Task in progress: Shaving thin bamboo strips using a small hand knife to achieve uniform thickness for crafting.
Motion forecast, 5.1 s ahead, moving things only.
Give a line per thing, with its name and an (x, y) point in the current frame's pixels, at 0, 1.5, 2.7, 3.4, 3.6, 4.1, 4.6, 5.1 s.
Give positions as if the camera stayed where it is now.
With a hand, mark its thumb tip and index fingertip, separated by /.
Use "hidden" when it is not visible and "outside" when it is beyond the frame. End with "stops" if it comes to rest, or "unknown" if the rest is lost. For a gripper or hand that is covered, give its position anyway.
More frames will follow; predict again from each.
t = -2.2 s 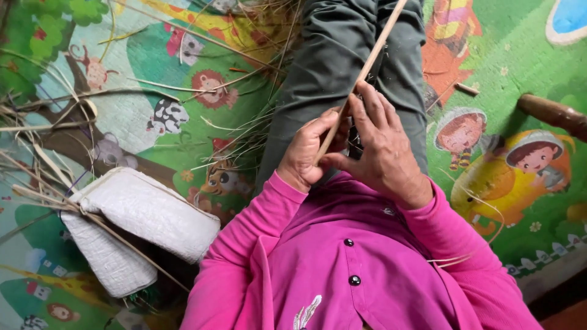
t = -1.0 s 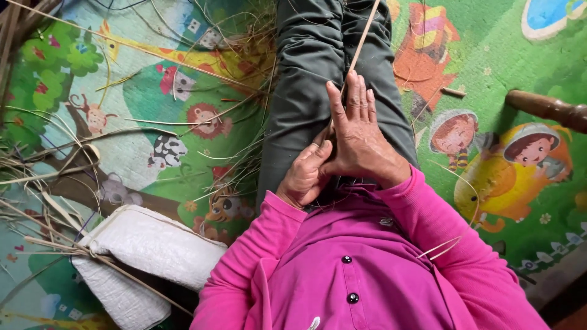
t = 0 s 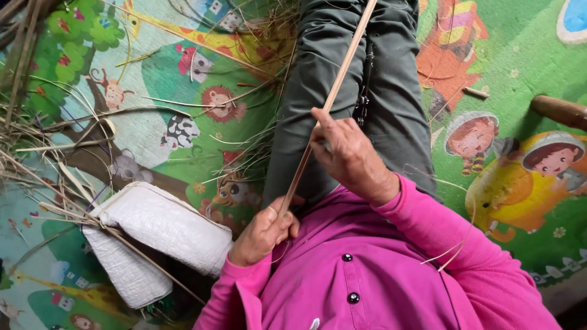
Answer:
long bamboo strip: (328, 105) (319, 123) (317, 122) (316, 152) (304, 156) (311, 142) (316, 145) (297, 154)
left hand: (290, 213)/(303, 204) (297, 167)/(300, 167) (289, 175)/(279, 184) (272, 254)/(268, 257) (269, 254)/(264, 255) (291, 191)/(281, 196) (279, 215)/(276, 220) (254, 252)/(250, 256)
right hand: (312, 144)/(311, 107) (324, 108)/(343, 31) (301, 142)/(342, 51) (327, 134)/(330, 106) (322, 142)/(321, 105) (312, 133)/(353, 34) (341, 107)/(362, 58) (325, 129)/(336, 79)

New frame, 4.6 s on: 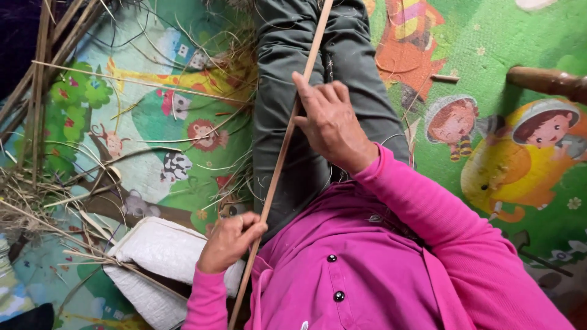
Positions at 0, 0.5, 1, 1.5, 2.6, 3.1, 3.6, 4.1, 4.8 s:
long bamboo strip: (282, 158) (280, 166) (276, 159) (291, 114) (348, 99) (363, 107) (365, 116) (357, 123) (248, 80)
small knife with dark handle: (361, 89) (361, 89) (361, 89) (361, 89) (361, 89) (361, 89) (361, 89) (361, 89) (329, 95)
left hand: (263, 227)/(263, 232) (249, 265)/(247, 268) (245, 216)/(243, 206) (306, 28)/(313, 21) (327, 132)/(331, 141) (333, 161)/(333, 167) (334, 166)/(344, 169) (338, 124)/(343, 134) (246, 78)/(255, 90)
right hand: (296, 118)/(296, 73) (290, 141)/(283, 95) (283, 137)/(302, 36) (284, 129)/(317, 28) (356, 129)/(324, 109) (365, 147)/(329, 142) (366, 156)/(327, 158) (354, 162)/(326, 160) (327, 122)/(337, 88)

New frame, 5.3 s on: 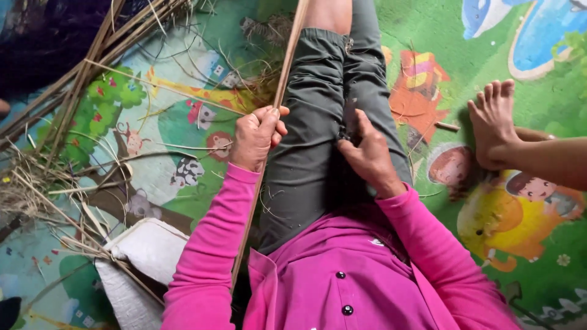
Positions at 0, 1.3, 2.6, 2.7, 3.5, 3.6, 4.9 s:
long bamboo strip: (274, 115) (314, 82) (346, 83) (344, 83) (357, 96) (377, 95) (274, 64)
small knife with dark handle: (346, 130) (293, 129) (314, 140) (315, 143) (325, 155) (341, 127) (263, 88)
left hand: (276, 111)/(284, 110) (298, 144)/(300, 144) (322, 160)/(323, 153) (324, 160)/(324, 155) (345, 182)/(341, 183) (348, 185)/(343, 186) (311, 134)/(314, 131)
right hand: (341, 144)/(356, 109) (294, 115)/(308, 139) (320, 109)/(324, 148) (324, 109)/(332, 152) (331, 130)/(345, 161) (346, 111)/(340, 137) (288, 48)/(289, 55)

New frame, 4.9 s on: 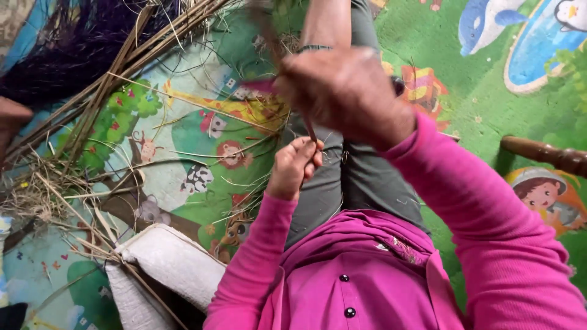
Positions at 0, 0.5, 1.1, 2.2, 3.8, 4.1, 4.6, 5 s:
long bamboo strip: (286, 73) (324, 89) (327, 103) (275, 189) (238, 198) (254, 200) (280, 208) (345, 167)
small knife with dark handle: (280, 87) (307, 48) (313, 57) (428, 94) hidden (313, 109) (360, 143) (371, 151)
left hand: (319, 138)/(322, 136) (314, 169)/(317, 165) (323, 167)/(326, 166) (288, 136)/(291, 118) (229, 123)/(239, 121) (256, 138)/(259, 134) (314, 139)/(315, 129) (360, 158)/(362, 138)
right hand: (303, 54)/(303, 61) (327, 41)/(322, 54) (322, 52)/(323, 72) (432, 101)/(435, 97) unknown

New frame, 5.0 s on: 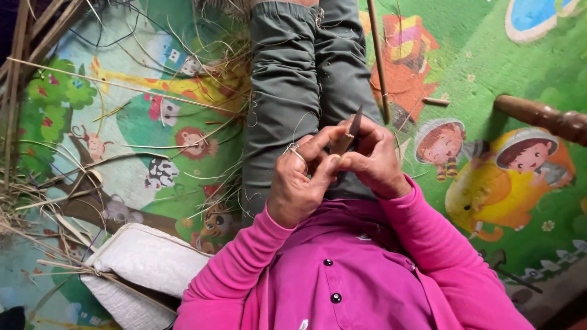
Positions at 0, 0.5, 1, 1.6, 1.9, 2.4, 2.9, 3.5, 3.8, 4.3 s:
long bamboo strip: (321, 170) (333, 171) (337, 178) (346, 176) (351, 177) (349, 177) (348, 183) stops
small knife with dark handle: (353, 133) (364, 141) (367, 151) (377, 149) (379, 150) (378, 149) (379, 159) stops
left hand: (338, 156)/(340, 129) (347, 166)/(353, 137) (347, 175)/(353, 152) (341, 186)/(353, 156) (344, 189)/(356, 159) (344, 189)/(357, 159) (342, 196)/(353, 168) stops
right hand: (336, 161)/(340, 137) (340, 162)/(349, 155) (341, 174)/(354, 161) (348, 175)/(364, 162) (350, 173)/(367, 162) (349, 175)/(366, 163) (347, 179)/(366, 169) stops

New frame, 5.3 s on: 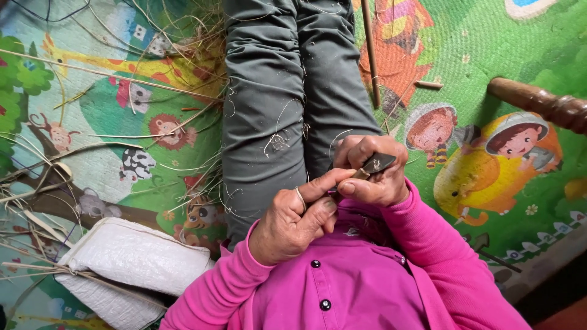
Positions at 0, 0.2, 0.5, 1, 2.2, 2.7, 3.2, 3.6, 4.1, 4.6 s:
long bamboo strip: (338, 191) (339, 194) (339, 196) (333, 192) (330, 161) (350, 163) (342, 156) (339, 154) (313, 163) (301, 164)
small knife with dark handle: (374, 165) (375, 170) (379, 173) (372, 171) (351, 131) (409, 94) (392, 81) (389, 78) (355, 86) (325, 106)
left hand: (334, 202)/(348, 172) (334, 205)/(348, 176) (332, 205)/(346, 175) (327, 198)/(329, 182) (317, 177)/(326, 169) (317, 212)/(326, 182) (324, 198)/(328, 170) (323, 189)/(330, 162) (368, 48)/(376, 54) (330, 31)/(340, 46)
right hand: (339, 190)/(358, 175) (338, 194)/(357, 179) (339, 198)/(358, 181) (329, 189)/(351, 177) (316, 145)/(335, 148) (446, 83)/(401, 108) (412, 70)/(379, 90) (416, 52)/(374, 82) (368, 81)/(349, 95) (335, 91)/(323, 116)

